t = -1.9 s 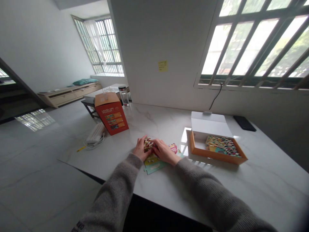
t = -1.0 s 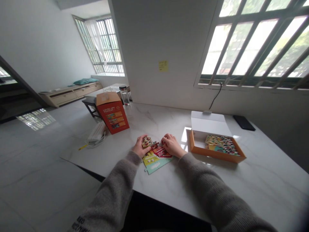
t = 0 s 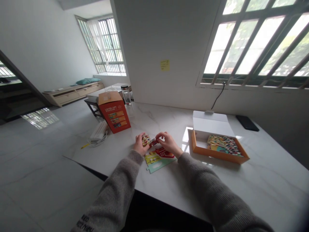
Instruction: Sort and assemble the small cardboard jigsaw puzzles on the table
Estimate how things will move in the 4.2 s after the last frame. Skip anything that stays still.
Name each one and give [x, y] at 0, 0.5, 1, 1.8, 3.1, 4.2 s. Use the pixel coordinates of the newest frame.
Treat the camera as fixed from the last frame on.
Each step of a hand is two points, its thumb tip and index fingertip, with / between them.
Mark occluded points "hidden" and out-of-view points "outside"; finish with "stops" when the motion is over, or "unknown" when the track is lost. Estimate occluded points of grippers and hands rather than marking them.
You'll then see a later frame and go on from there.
flat green and red jigsaw puzzle: [160, 158] [159, 158] [159, 158] [159, 160] [158, 157] [164, 146]
right hand: [159, 139]/[156, 138] [161, 138]/[157, 133] [159, 141]/[154, 132] [158, 145]/[153, 139] [150, 147]/[150, 147] [155, 153]/[150, 153]

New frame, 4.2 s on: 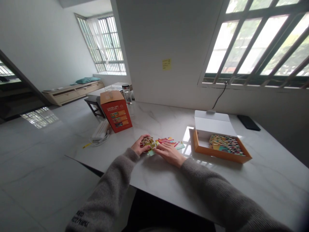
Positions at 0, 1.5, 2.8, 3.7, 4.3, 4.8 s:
stack of jigsaw pieces: [147, 142] [150, 148] [151, 148] [152, 146] [154, 147] [153, 141]
flat green and red jigsaw puzzle: [167, 145] [163, 147] [164, 147] [174, 144] [169, 147] [166, 151]
left hand: [150, 146]/[149, 136] [150, 156]/[151, 138] [153, 157]/[150, 137] [153, 160]/[149, 136] [156, 155]/[154, 137] [157, 146]/[149, 133]
right hand: [158, 153]/[153, 152] [162, 145]/[157, 136] [166, 150]/[163, 144] [160, 152]/[159, 149] [166, 146]/[167, 142] [164, 148]/[162, 148]

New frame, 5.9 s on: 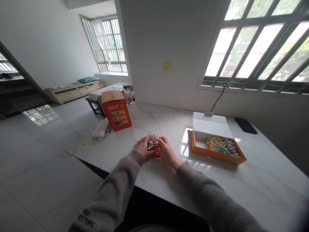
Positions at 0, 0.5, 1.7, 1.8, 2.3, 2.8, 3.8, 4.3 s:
stack of jigsaw pieces: [153, 143] [152, 141] [166, 149] [170, 150] [171, 148] [174, 153] [202, 138] [201, 137]
left hand: [156, 149]/[150, 134] [155, 147]/[149, 133] [168, 158]/[165, 138] [173, 160]/[171, 138] [176, 159]/[172, 136] [171, 164]/[175, 141] [200, 146]/[202, 131] [202, 140]/[195, 128]
right hand: [160, 146]/[153, 139] [156, 157]/[163, 154] [171, 161]/[168, 141] [175, 162]/[171, 141] [175, 147]/[174, 138] [175, 164]/[175, 142] [204, 146]/[200, 132] [205, 141]/[200, 132]

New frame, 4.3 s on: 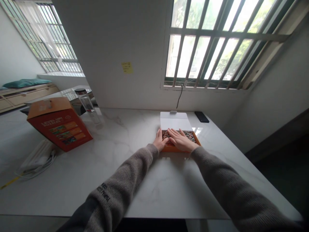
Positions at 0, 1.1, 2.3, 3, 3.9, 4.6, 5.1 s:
stack of jigsaw pieces: [166, 136] [153, 143] hidden hidden hidden hidden hidden
small orange puzzle box: [179, 142] [165, 145] [158, 149] [158, 149] [151, 150] [150, 151] [147, 154]
left hand: [168, 139]/[162, 128] [145, 128]/[151, 129] [144, 158]/[145, 144] [142, 157]/[142, 143] [139, 153]/[134, 137] [138, 153]/[137, 142] [142, 162]/[137, 144]
right hand: [169, 140]/[165, 132] [185, 131]/[178, 128] [172, 162]/[170, 144] [174, 144]/[174, 136] [159, 149]/[154, 140] [157, 149]/[151, 143] [164, 158]/[152, 150]

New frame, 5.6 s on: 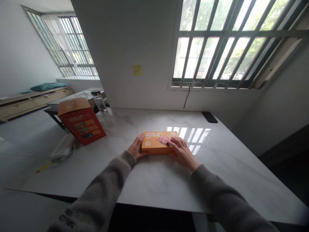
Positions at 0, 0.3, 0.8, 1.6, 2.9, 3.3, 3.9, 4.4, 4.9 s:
small orange puzzle box: [161, 142] [161, 139] [161, 136] stops
left hand: [149, 154]/[146, 137] [149, 148]/[146, 132] [145, 145]/[142, 133] [142, 144]/[142, 144] [146, 148]/[143, 137] [146, 149]/[143, 137] [145, 143]/[144, 134] [146, 135]/[147, 131] [149, 117]/[146, 113]
right hand: [171, 153]/[169, 140] [175, 150]/[177, 136] [177, 146]/[178, 134] [181, 148]/[179, 145] [178, 148]/[179, 145] [178, 146]/[180, 144] [180, 140]/[180, 145] [187, 140]/[186, 138] [182, 143]/[181, 139]

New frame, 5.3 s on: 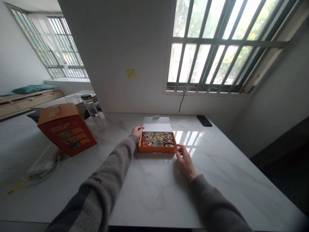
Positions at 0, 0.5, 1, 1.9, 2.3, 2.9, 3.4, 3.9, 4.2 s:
stack of jigsaw pieces: [148, 139] [148, 139] [148, 139] [146, 138] [145, 139] [144, 138] [143, 149] [151, 167] [152, 168]
left hand: [143, 129]/[144, 128] [141, 135]/[141, 130] [140, 150]/[142, 144] [140, 149]/[141, 145] [139, 149]/[141, 145] [141, 151]/[137, 136] [144, 153]/[139, 139] [152, 178]/[152, 157] [153, 180]/[154, 159]
right hand: [177, 150]/[175, 146] [175, 152]/[173, 148] [170, 148]/[167, 146] [145, 147]/[143, 134] [144, 147]/[142, 134] [143, 146]/[141, 127] [140, 148]/[143, 135] [160, 154]/[157, 149] [156, 172]/[154, 157]

